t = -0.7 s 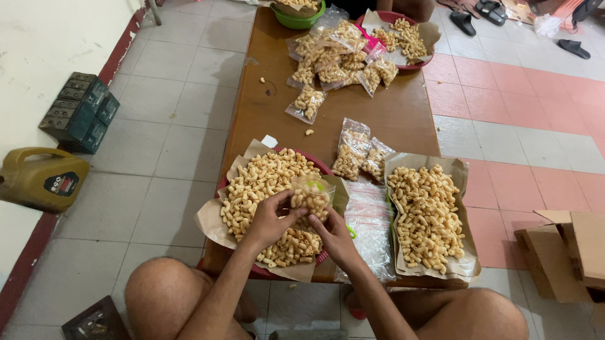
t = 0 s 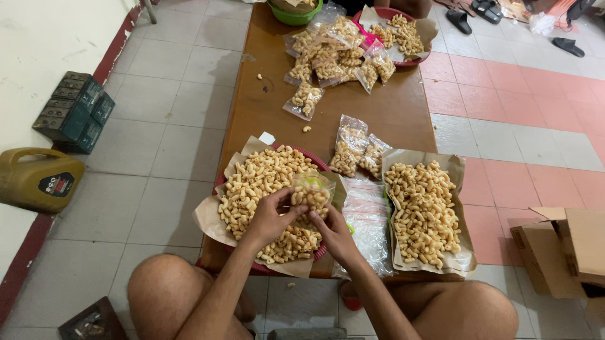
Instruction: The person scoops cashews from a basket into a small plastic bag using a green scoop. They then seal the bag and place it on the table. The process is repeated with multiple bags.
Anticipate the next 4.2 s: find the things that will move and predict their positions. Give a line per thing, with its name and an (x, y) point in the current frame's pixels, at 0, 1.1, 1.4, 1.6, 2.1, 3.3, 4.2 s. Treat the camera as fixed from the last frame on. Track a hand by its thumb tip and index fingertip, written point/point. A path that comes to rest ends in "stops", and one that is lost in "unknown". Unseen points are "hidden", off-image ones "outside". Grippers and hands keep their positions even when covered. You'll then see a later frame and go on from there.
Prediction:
left hand: (305, 209)/(300, 195) (302, 194)/(297, 187) (298, 193)/(292, 188) (299, 200)/(289, 190) (304, 194)/(297, 192) (311, 197)/(306, 197) (310, 193)/(306, 190)
right hand: (312, 212)/(306, 201) (307, 203)/(306, 214) (296, 222)/(301, 208) (299, 217)/(304, 211) (313, 196)/(307, 202) (316, 195)/(311, 205) (318, 192)/(311, 205)

